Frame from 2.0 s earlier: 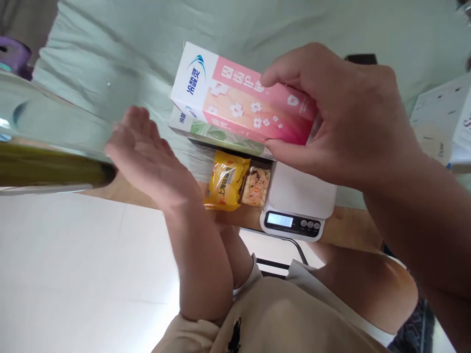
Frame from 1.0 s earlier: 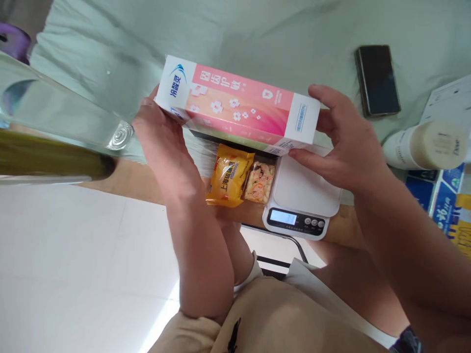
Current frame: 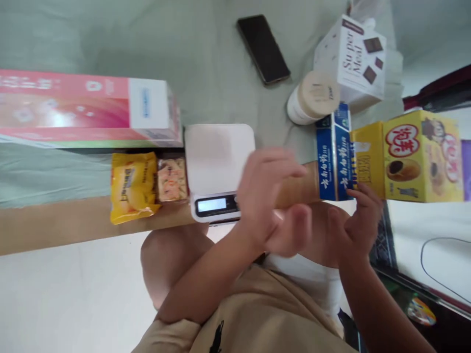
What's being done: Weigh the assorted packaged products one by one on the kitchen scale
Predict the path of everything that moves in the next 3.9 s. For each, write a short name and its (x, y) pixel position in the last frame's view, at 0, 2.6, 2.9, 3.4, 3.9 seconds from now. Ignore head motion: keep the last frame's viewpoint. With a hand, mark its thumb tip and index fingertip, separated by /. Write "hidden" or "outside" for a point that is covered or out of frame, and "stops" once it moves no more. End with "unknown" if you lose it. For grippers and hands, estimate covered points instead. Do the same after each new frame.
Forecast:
blue toothpaste box: (335, 152) (230, 135) (226, 137) (229, 151) (229, 151)
right hand: (325, 208)/(341, 189) (245, 187)/(233, 149) (241, 193)/(235, 147) (286, 170)/(271, 137) (286, 181)/(268, 152)

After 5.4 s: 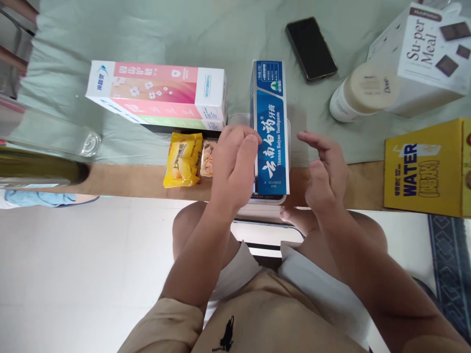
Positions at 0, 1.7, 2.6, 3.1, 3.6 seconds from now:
blue toothpaste box: (269, 128) (177, 38) (182, 81) (180, 80) (223, 54)
left hand: (258, 132)/(261, 146) outside/(65, 19) (69, 45)/(132, 71) unknown
right hand: (310, 161)/(299, 135) (224, 82)/(187, 65) (223, 91)/(218, 100) (230, 83)/(219, 89) (395, 210)/(376, 210)

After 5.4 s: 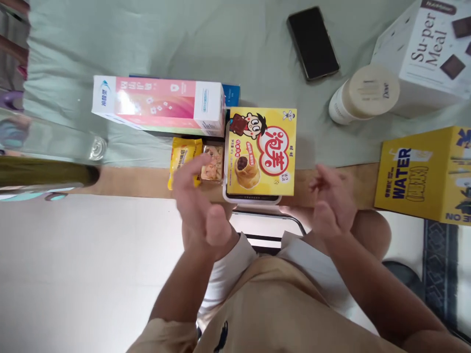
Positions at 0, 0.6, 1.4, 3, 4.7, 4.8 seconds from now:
yellow cream puff box: (261, 152) (261, 152) (261, 151) (281, 17) (198, 53) (198, 51)
left hand: (222, 205)/(215, 157) (197, 172)/(220, 175) (161, 138)/(203, 176) (75, 116)/(161, 166) (118, 112)/(165, 62) (118, 112)/(161, 60)

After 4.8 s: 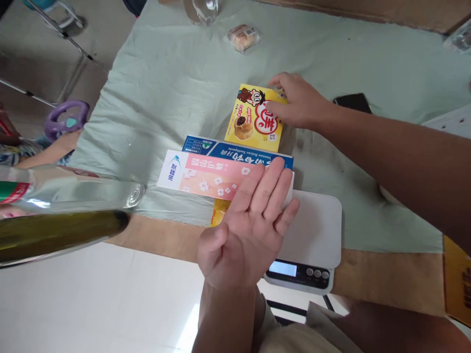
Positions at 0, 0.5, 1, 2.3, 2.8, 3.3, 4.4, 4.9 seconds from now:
yellow COME ON WATER box: (458, 277) (458, 277) (458, 277) hidden (412, 290) (418, 320) (396, 277) (404, 268)
right hand: (266, 109)/(266, 93) outside outside unknown

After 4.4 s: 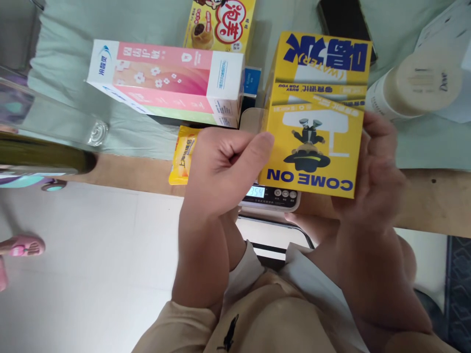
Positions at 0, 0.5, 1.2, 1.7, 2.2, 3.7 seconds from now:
yellow COME ON WATER box: (316, 115) (337, 128) outside outside outside hidden
left hand: (310, 120)/(226, 175) (338, 175)/(261, 195) unknown
right hand: (375, 155)/(358, 116) (379, 156)/(342, 151) unknown

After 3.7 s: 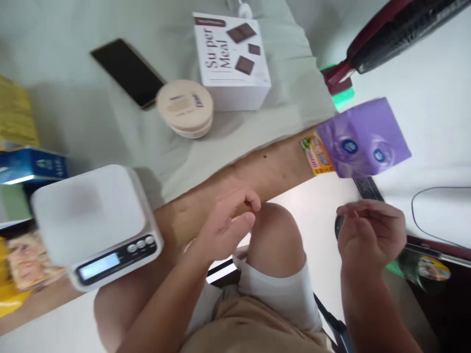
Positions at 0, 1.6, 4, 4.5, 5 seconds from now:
purple tissue pack: (364, 139) hidden outside outside hidden
left hand: (261, 215)/(258, 214) outside unknown

